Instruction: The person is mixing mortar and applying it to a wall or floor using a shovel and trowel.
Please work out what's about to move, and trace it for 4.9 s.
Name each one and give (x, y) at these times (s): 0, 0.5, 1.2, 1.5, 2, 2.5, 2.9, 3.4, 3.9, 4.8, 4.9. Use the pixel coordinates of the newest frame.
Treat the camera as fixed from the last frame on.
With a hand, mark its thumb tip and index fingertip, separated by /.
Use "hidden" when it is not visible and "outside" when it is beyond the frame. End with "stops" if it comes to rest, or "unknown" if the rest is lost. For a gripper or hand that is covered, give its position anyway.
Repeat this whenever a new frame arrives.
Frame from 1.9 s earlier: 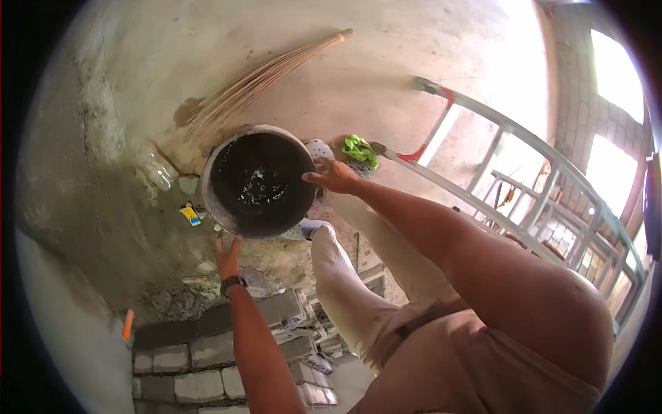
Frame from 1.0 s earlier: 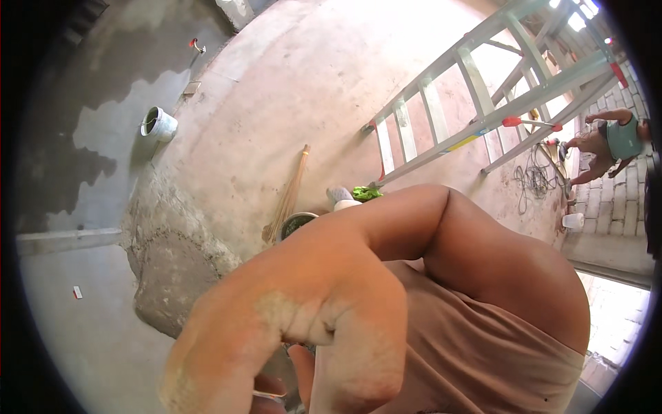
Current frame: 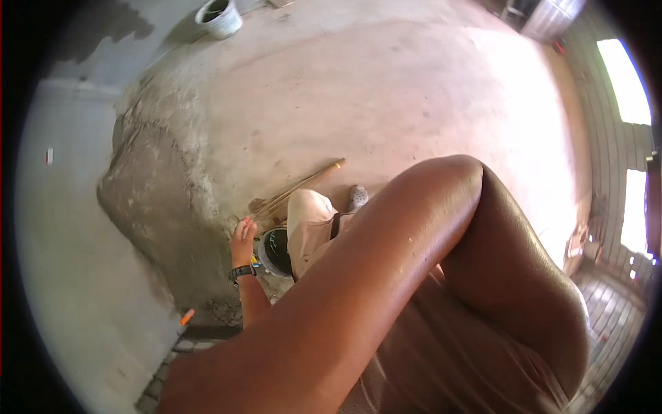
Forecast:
left hand: (254, 223)/(249, 216) (252, 230)/(255, 235) (183, 122)/(186, 139) (212, 127)/(233, 144) (226, 190)/(234, 200) (281, 139)/(294, 141) (300, 174)/(312, 169) (401, 192)/(403, 185) (399, 322)/(401, 316) (459, 345)/(460, 338) (470, 349)/(471, 343)
right hand: outside (408, 105)/(413, 111) (236, 18)/(241, 20) (201, 13)/(205, 14) (132, 133)/(136, 130) (143, 168)/(144, 162) (194, 286)/(195, 282) (263, 293)/(261, 288) (306, 336)/(304, 332) (394, 386)/(390, 384) (398, 393)/(394, 391)

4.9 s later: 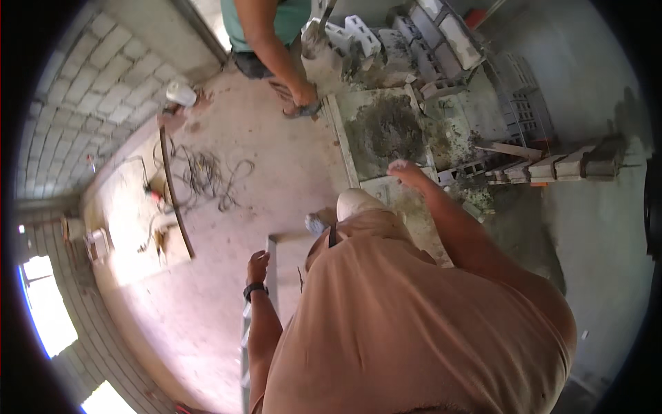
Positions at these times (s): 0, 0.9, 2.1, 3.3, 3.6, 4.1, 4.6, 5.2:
shovel with wooden shaft and black D-grip: (324, 19) (378, 51) outside (245, 6) (254, 17) (257, 14) outside outside
pointed metal trowel: hidden hidden hidden hidden (360, 78) (357, 76) (291, 65) (166, 133)
left hand: (267, 250)/(264, 248) (189, 189)/(191, 194) outside outside outside outside outside outside
right hand: (388, 169)/(390, 166) (418, 55)/(431, 67) (216, 19)/(224, 20) (345, 45)/(347, 51) (363, 77)/(368, 81) (360, 77)/(361, 81) (285, 63)/(280, 69) (165, 122)/(164, 122)

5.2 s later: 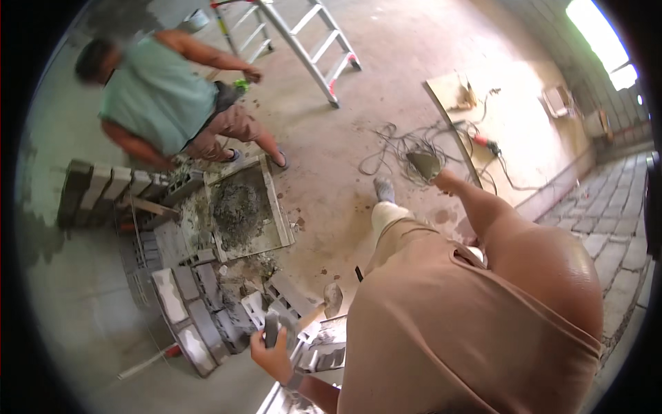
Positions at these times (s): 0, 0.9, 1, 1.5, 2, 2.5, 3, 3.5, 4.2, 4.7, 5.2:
shovel with wooden shaft and black D-grip: (305, 321) (314, 17) outside outside outside outside outside outside (165, 13) (151, 25) (151, 24)
pointed metal trowel: (427, 167) (479, 119) (476, 110) (468, 69) outside outside outside outside outside outside (185, 2)
left hand: (283, 328)/(266, 329) outside outside outside outside outside outside outside (152, 0)/(148, 3) (143, 11)/(141, 12) (142, 12)/(142, 12)
right hand: (430, 179)/(436, 182) (475, 119)/(477, 128) (472, 109)/(473, 117) (464, 65)/(464, 69) outside outside outside outside outside outside (185, 1)/(187, 0)

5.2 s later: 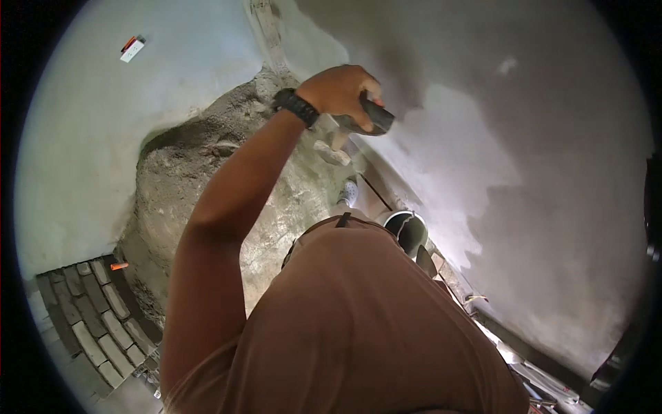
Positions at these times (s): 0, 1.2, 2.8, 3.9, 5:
shovel with wooden shaft and black D-grip: (343, 132) (295, 89) stops
pointed metal trowel: (426, 264) hidden (296, 72) (296, 81) (314, 87)
left hand: (366, 121)/(375, 99) outside/(297, 0) (260, 119)/(260, 119) (271, 107)/(272, 105) (273, 104)/(274, 102)
right hand: (426, 272)/(425, 280) (397, 183)/(401, 188) (286, 86)/(294, 88) (294, 93)/(299, 91) (307, 101)/(313, 98)

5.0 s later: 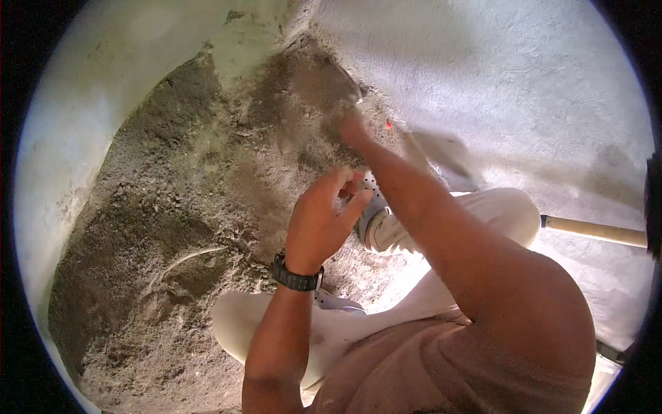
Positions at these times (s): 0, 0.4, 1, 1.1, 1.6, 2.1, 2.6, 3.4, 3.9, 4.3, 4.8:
pointed metal trowel: (344, 86) (353, 68) (243, 123) (262, 152) (362, 121) (364, 116) (312, 146) (352, 118) (306, 85) (220, 130) (255, 55)
left hand: (367, 193)/(356, 177) (351, 197)/(340, 181) (333, 211)/(322, 196) (333, 208)/(322, 195) (365, 205)/(354, 188) (346, 216)/(337, 200) (345, 223)/(338, 205) (340, 236)/(327, 219) (332, 227)/(319, 209) (313, 230)/(301, 214) (301, 246)/(287, 231)
right hand: (334, 119)/(341, 109) (326, 107)/(332, 98) (274, 152)/(277, 143) (285, 160)/(289, 145) (383, 136)/(391, 133) (366, 135)/(375, 137) (320, 156)/(332, 154) (346, 136)/(357, 135) (299, 117)/(310, 114) (234, 168)/(236, 163) (258, 86)/(262, 86)

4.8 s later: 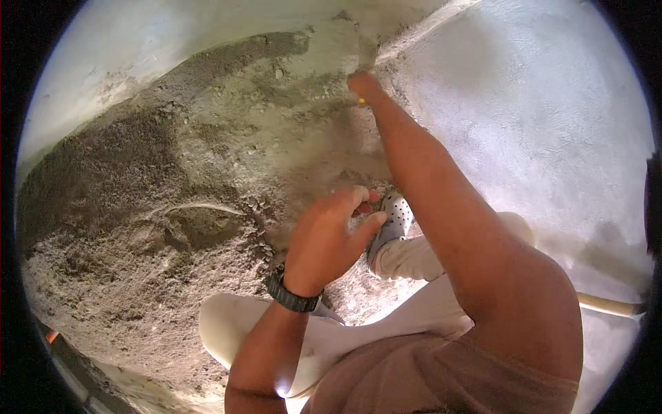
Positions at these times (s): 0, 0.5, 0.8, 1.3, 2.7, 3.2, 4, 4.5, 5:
pointed metal trowel: (365, 54) (384, 33) (326, 66) (332, 67) (229, 117) (345, 63) (308, 137) (206, 128) (277, 196)
left hand: (383, 213)/(374, 196) (399, 211)/(391, 192) (381, 213)/(371, 195) (392, 216)/(384, 196) (302, 196)/(296, 198) (386, 191)/(372, 187) (398, 201)/(384, 194) (231, 213)/(241, 207) (225, 152)/(258, 150)
right hand: (354, 81)/(357, 83) (356, 65)/(357, 63) (329, 97)/(328, 95) (336, 98)/(338, 96) (236, 156)/(237, 152) (349, 85)/(355, 85) (334, 172)/(333, 162) (233, 193)/(234, 183) (275, 243)/(277, 239)

